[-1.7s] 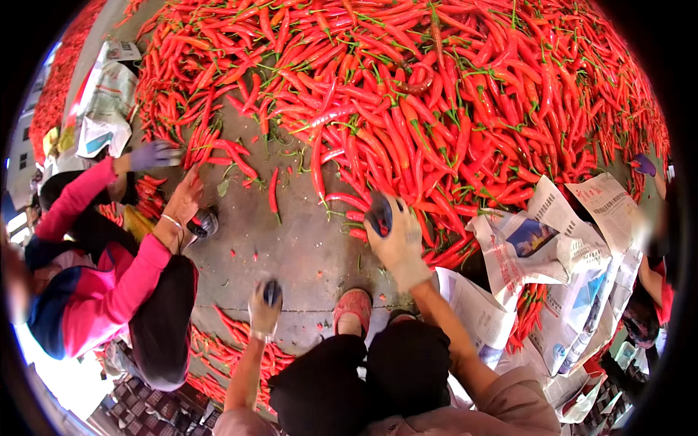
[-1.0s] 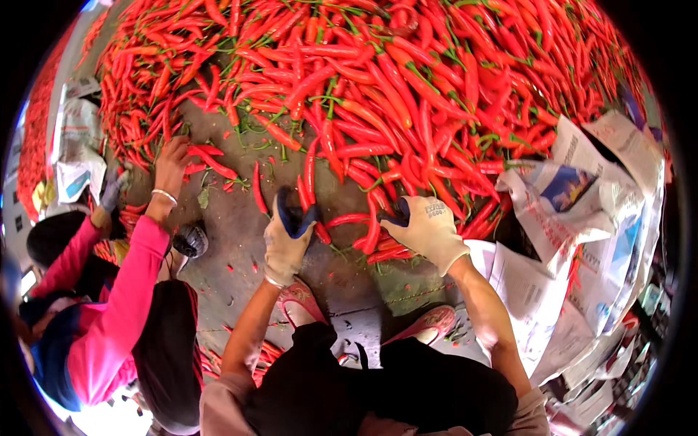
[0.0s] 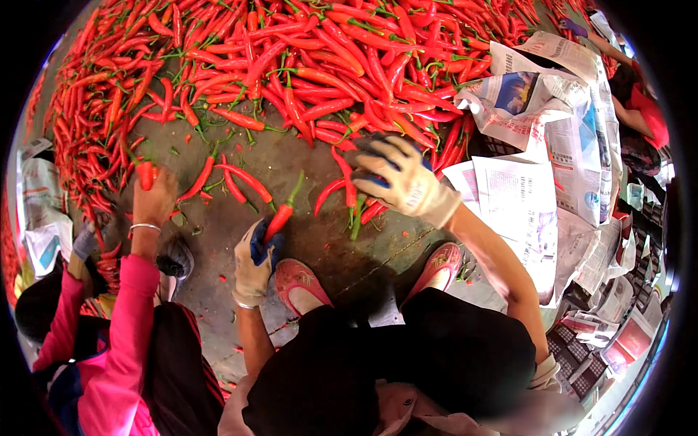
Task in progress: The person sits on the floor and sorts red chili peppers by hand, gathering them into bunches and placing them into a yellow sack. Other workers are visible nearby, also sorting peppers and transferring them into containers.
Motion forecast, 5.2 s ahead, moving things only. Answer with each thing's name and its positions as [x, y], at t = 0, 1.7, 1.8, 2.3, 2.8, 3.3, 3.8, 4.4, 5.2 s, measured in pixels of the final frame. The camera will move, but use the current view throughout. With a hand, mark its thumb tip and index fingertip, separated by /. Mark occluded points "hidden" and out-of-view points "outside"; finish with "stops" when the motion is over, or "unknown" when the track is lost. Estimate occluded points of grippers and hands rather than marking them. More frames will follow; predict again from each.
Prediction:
bunch of red chili peppers: [279, 220] [324, 197] [314, 204] [353, 221] [342, 217] [403, 218] [413, 228] [365, 229] [343, 215]
left hand: [274, 242]/[267, 223] [326, 211]/[317, 190] [323, 216]/[314, 196] [365, 239]/[369, 219] [358, 233]/[355, 209] [402, 231]/[394, 205] [409, 243]/[403, 212] [373, 251]/[374, 244] [351, 231]/[350, 222]
right hand: [375, 193]/[360, 178] [432, 204]/[434, 193] [429, 206]/[435, 194] [424, 199]/[436, 185] [424, 232]/[427, 202] [409, 222]/[405, 220] [417, 231]/[417, 226] [373, 242]/[379, 193] [350, 223]/[363, 185]

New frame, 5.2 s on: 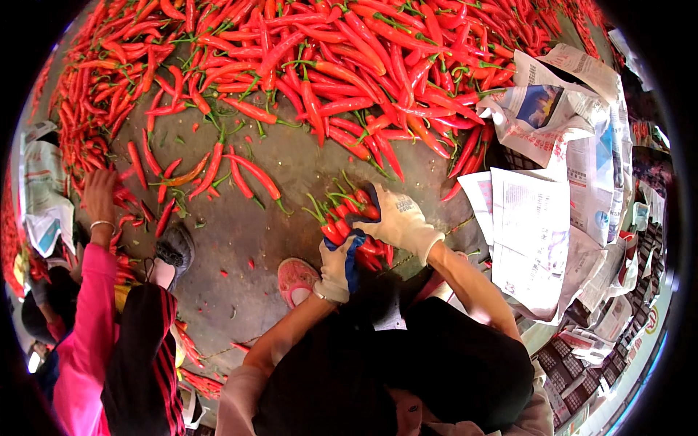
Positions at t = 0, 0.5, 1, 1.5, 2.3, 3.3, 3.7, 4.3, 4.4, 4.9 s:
bunch of red chili peppers: [350, 218] [362, 230] [354, 234] [506, 158] [562, 198] [542, 200] [542, 200] [542, 200] [542, 200] hidden
single red chili pepper: hidden hidden hidden hidden hidden [565, 221] [573, 311] hidden hidden hidden
left hand: [357, 235]/[357, 226] [365, 258]/[364, 238] [359, 248]/[355, 216] [486, 232]/[480, 156] [578, 224]/[569, 225] [529, 204]/[544, 185] [547, 205]/[557, 187] [454, 169]/[461, 144] [397, 164]/[400, 142] [357, 177]/[357, 147]
right hand: [358, 228]/[373, 188] [364, 253]/[373, 212] [359, 252]/[373, 201] [533, 239]/[565, 172] [560, 204]/[551, 187] [565, 239]/[569, 240] [572, 328]/[569, 321] [486, 281]/[484, 252] [455, 228]/[464, 195] [393, 204]/[408, 183]

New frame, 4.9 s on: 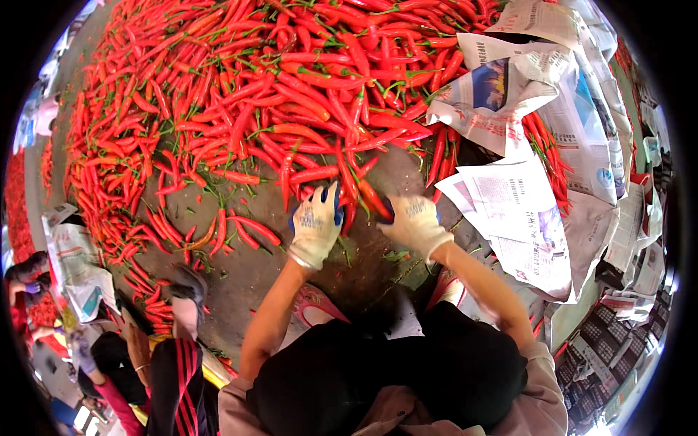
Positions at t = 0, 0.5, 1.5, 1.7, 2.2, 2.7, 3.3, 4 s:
bunch of red chili peppers: [369, 196] [392, 216] [271, 230] [271, 232] [278, 232] [345, 200] [281, 246] [279, 241]
left hand: [341, 209]/[334, 183] [339, 210]/[342, 184] [270, 221]/[272, 205] [269, 226]/[272, 209] [278, 221]/[277, 208] [353, 213]/[330, 187] [291, 253]/[287, 233] [286, 235]/[276, 225]
right hand: [381, 224]/[392, 201] [396, 239]/[408, 205] [352, 236]/[337, 231] [351, 239]/[342, 229] [404, 217]/[409, 182] [429, 214]/[434, 189] [391, 261]/[391, 231] [339, 207]/[353, 176]

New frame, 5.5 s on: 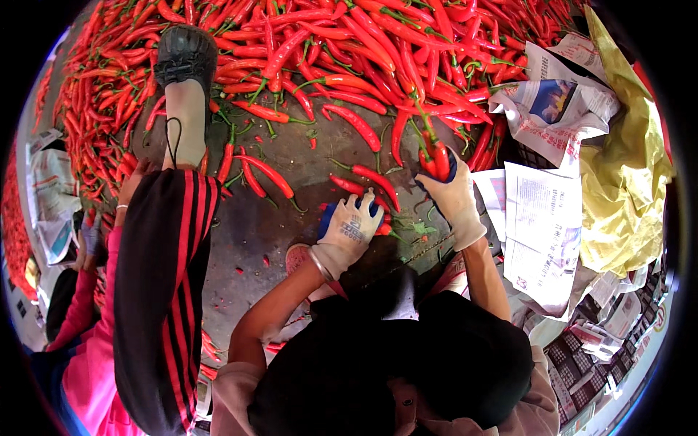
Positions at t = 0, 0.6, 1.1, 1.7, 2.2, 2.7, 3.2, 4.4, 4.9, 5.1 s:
bunch of red chili peppers: [365, 221] [349, 241] [361, 139] [395, 203] [483, 129] [514, 90] [617, 223] [588, 250] [571, 228] [574, 219]
yellow woven sack: [622, 180] [622, 180] [622, 180] [622, 180] [622, 180] [622, 180] [621, 198] [554, 360] [554, 360] [556, 367]
left hand: [365, 233]/[377, 206] [349, 246]/[349, 218] [358, 150]/[358, 116] [377, 222]/[380, 190] [486, 147]/[481, 128] [538, 95]/[556, 96] [641, 157]/[625, 150] [576, 248]/[569, 249] [564, 235]/[559, 245] [573, 240]/[560, 240]
right hand: [418, 177]/[438, 149] [389, 181]/[384, 157] [423, 223]/[426, 190] [402, 221]/[412, 176] [508, 203]/[551, 131] [609, 221]/[631, 141] [635, 240]/[643, 235] [603, 280]/[599, 258] [578, 257]/[582, 247] [564, 323]/[576, 331]

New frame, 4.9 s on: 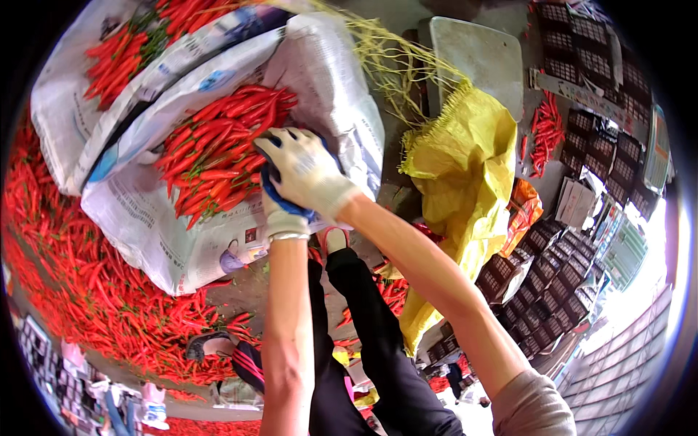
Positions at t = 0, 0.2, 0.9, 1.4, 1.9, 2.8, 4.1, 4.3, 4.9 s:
bunch of red chili peppers: [249, 163] [235, 167] [235, 167] [235, 167] [235, 167] hidden hidden hidden hidden
yellow woven sack: [460, 196] [480, 193] [524, 263] [557, 344] [564, 400] hidden [555, 399] [571, 409] [566, 423]
left hand: [263, 164]/[283, 149] [254, 187]/[265, 179] [496, 302]/[493, 274] [582, 372]/[582, 336] [568, 396]/[562, 373] unknown
right hand: [278, 170]/[272, 141] [418, 143]/[460, 112] [550, 319]/[551, 313] [499, 393]/[498, 378] [513, 418]/[515, 406] outside/[587, 413] [581, 390]/[582, 385] [590, 394]/[590, 389] [542, 394]/[549, 387]

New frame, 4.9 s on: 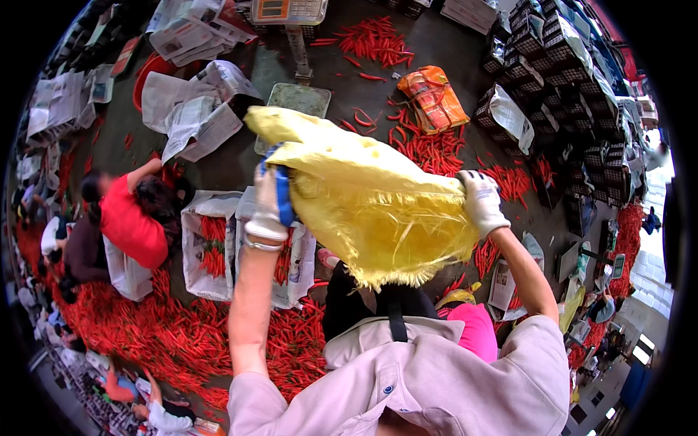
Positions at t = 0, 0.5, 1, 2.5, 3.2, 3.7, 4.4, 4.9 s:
yellow woven sack: [376, 207] [371, 245] [367, 220] [329, 172] [334, 163] [331, 186] [329, 181] [328, 179]
left hand: [298, 163]/[297, 146] [283, 232]/[295, 217] [330, 187]/[343, 166] [304, 235]/[320, 212] [268, 241]/[273, 233] [263, 253]/[266, 245] [275, 243]/[268, 241] [288, 232]/[281, 231]
right hand: [465, 188]/[460, 177] [443, 180]/[437, 181] [406, 192]/[404, 191] [372, 161]/[363, 163] [370, 83]/[355, 81] [373, 84]/[360, 84] [389, 126]/[377, 121] [392, 150]/[382, 147]

